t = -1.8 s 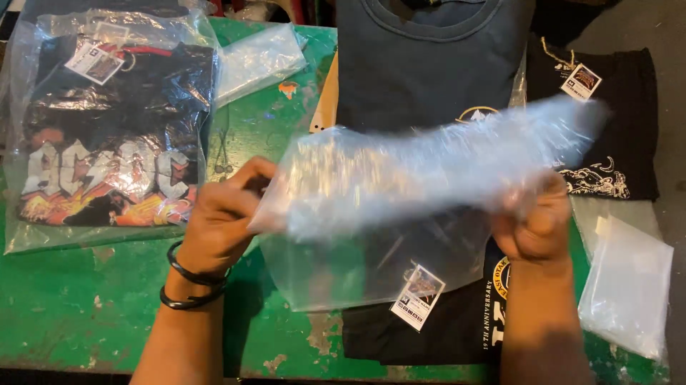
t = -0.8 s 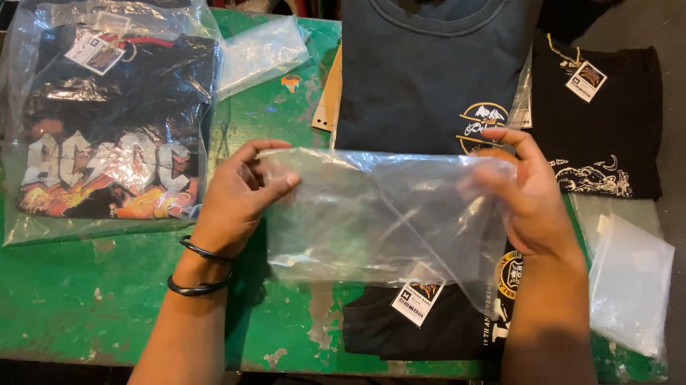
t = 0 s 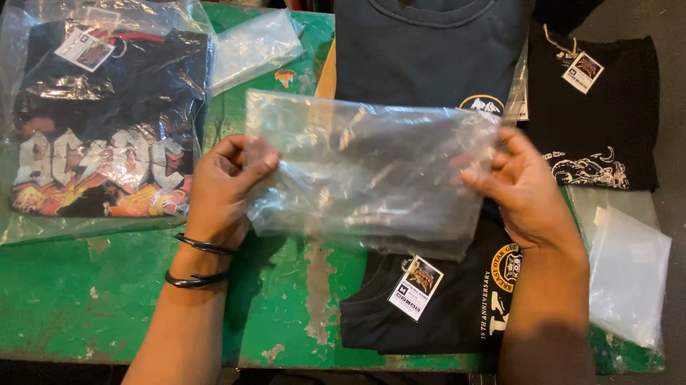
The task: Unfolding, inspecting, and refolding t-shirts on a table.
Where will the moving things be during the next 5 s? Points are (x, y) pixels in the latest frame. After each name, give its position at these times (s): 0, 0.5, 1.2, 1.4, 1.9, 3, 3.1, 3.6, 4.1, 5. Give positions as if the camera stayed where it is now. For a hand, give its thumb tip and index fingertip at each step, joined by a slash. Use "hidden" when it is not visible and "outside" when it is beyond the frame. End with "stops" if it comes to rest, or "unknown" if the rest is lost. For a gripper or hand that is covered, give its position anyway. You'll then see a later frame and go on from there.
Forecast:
clear plastic bag: (367, 171) (372, 170) (386, 213) (378, 215) (388, 243) (361, 231) (365, 230) (369, 186) (368, 198) (366, 182)
left hand: (275, 160)/(262, 145) (278, 173)/(280, 150) (322, 205)/(315, 176) (326, 211)/(318, 195) (359, 256)/(353, 250) (346, 234)/(335, 159) (359, 237)/(328, 150) (371, 211)/(353, 181) (370, 198)/(356, 209) (358, 209)/(347, 177)
right hand: (466, 178)/(477, 136) (476, 172)/(474, 151) (482, 196)/(447, 181) (446, 200)/(443, 165) (458, 179)/(485, 135) (407, 213)/(398, 174) (424, 203)/(408, 171) (381, 207)/(391, 165) (384, 195)/(388, 187) (348, 236)/(373, 160)

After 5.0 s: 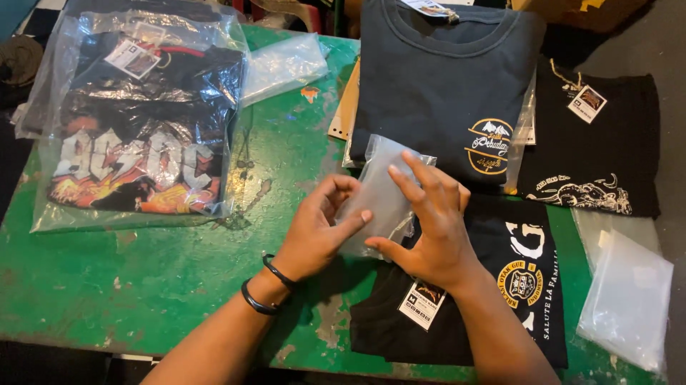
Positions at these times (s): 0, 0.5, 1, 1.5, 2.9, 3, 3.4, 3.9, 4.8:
clear plastic bag: (383, 192) (378, 214) (373, 209) (373, 216) (322, 171) (320, 168) (279, 142) (293, 147) (301, 118)
left hand: (373, 217)/(364, 188) (379, 225)/(371, 206) (365, 205)/(342, 167) (364, 203)/(347, 213) (302, 159)/(287, 150) (298, 158)/(279, 144) (294, 155)/(249, 124) (288, 184)/(302, 145) (289, 144)/(288, 108)
right hand: (363, 242)/(391, 171) (368, 249)/(380, 179) (381, 227)/(385, 204) (380, 213)/(384, 212) (499, 201)/(537, 202) (522, 222)/(565, 227) (566, 284)/(601, 303) (339, 139)/(332, 125) (335, 138)/(344, 128)

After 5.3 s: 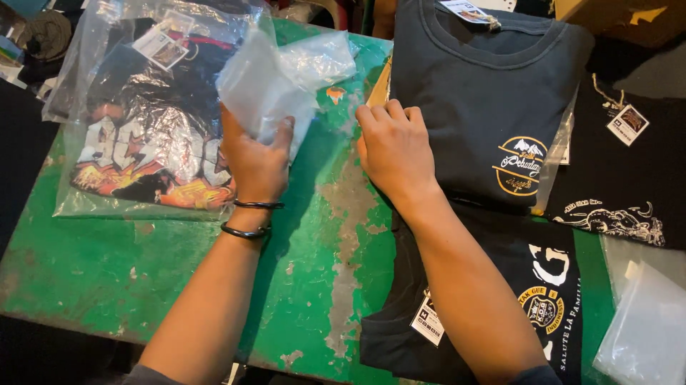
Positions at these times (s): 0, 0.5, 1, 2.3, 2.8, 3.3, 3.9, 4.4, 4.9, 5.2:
clear plastic bag: (266, 94) (301, 110) (327, 117) (340, 109) stops
left hand: (285, 117)/(250, 85) (311, 132)/(302, 102) (341, 155)/(337, 125) (362, 166)/(366, 142) (548, 287)/(570, 271) (578, 199)/(596, 189) (656, 255)/(657, 229) (458, 322)/(461, 274) (424, 353)/(425, 302) (420, 354)/(425, 304)
right hand: (367, 132)/(364, 124) (369, 130)/(365, 127) (370, 130)/(367, 125) (567, 204)/(565, 190) (595, 234)/(610, 214) (624, 228)/(655, 213) outside (557, 335)/(613, 321) (440, 331)/(458, 313) (481, 314)/(506, 289)

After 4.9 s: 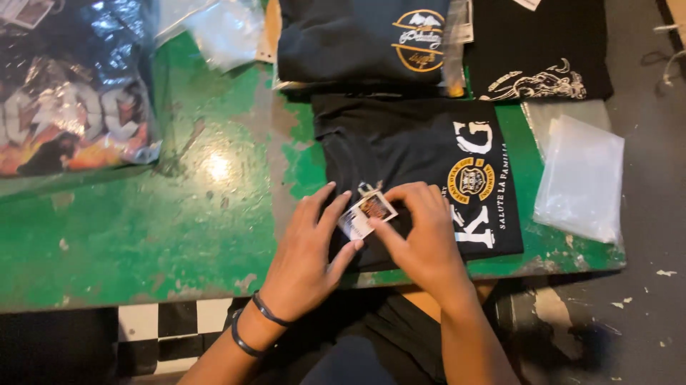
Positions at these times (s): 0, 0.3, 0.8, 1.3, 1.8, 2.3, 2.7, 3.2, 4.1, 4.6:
black KOG anniversary t-shirt: (416, 176) (416, 176) (416, 176) (416, 176) (416, 176) (416, 176) (416, 176) (422, 188) (357, 196) (342, 224)
left hand: (358, 243)/(349, 195) (357, 246)/(349, 197) (357, 247)/(347, 200) (341, 234)/(337, 230) (338, 239)/(337, 221) (337, 239)/(341, 224) (329, 237)/(335, 215) (356, 268)/(357, 245) (194, 229)/(180, 221) (209, 225)/(141, 200)
right hand: (373, 222)/(385, 200) (407, 195)/(424, 166) (406, 207)/(420, 180) (374, 236)/(380, 211) (368, 240)/(370, 217) (359, 259)/(368, 224) (342, 277)/(353, 233) (363, 258)/(363, 253) (496, 244)/(493, 198) (479, 223)/(478, 201)

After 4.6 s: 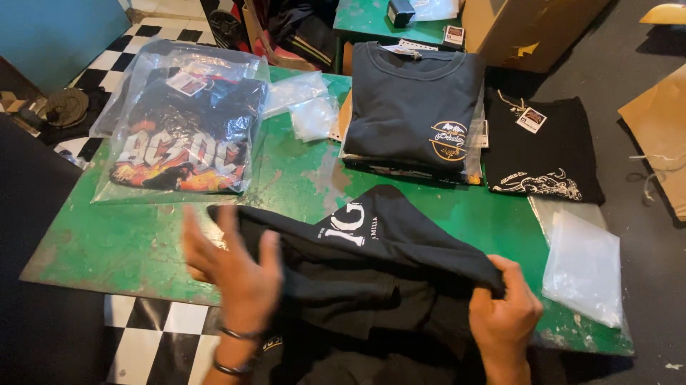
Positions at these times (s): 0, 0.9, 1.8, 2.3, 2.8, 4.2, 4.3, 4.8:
black KOG anniversary t-shirt: (370, 267) (342, 252) (360, 256) (348, 267) (352, 267) (349, 269) (361, 272) (375, 308)
left hand: (275, 239)/(237, 210) (292, 226)/(291, 194) (297, 251)/(291, 227) (306, 270)/(293, 273) (309, 235)/(309, 233) (329, 247)/(323, 252) (365, 282)/(361, 284) (290, 318)/(284, 291)
right hand: (489, 279)/(488, 259) (488, 262)/(523, 221) (426, 306)/(437, 258) (473, 292)/(474, 290) (440, 269)/(446, 275) (423, 274)/(442, 238) (391, 286)/(405, 234) (442, 281)/(431, 252)

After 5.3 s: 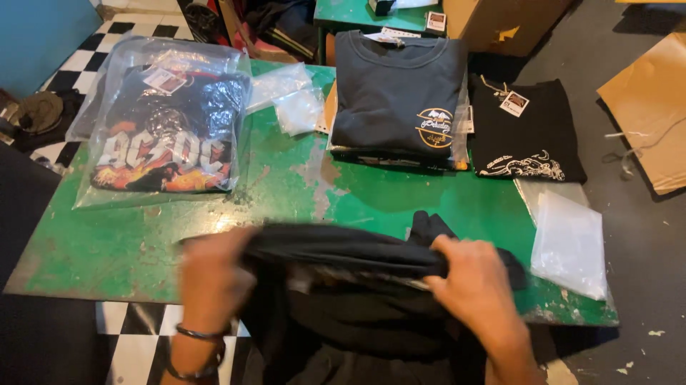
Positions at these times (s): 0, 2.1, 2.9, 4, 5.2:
black KOG anniversary t-shirt: (354, 289) (391, 261) (381, 159) (373, 186) (369, 188)
left hand: (242, 277)/(258, 233) (268, 269)/(208, 237) (343, 90)/(333, 30) (312, 286)/(300, 242) (421, 307)/(425, 279)
right hand: (426, 281)/(427, 261) (552, 292)/(612, 273) (477, 103)/(539, 59) (463, 282)/(476, 254) (524, 276)/(528, 261)

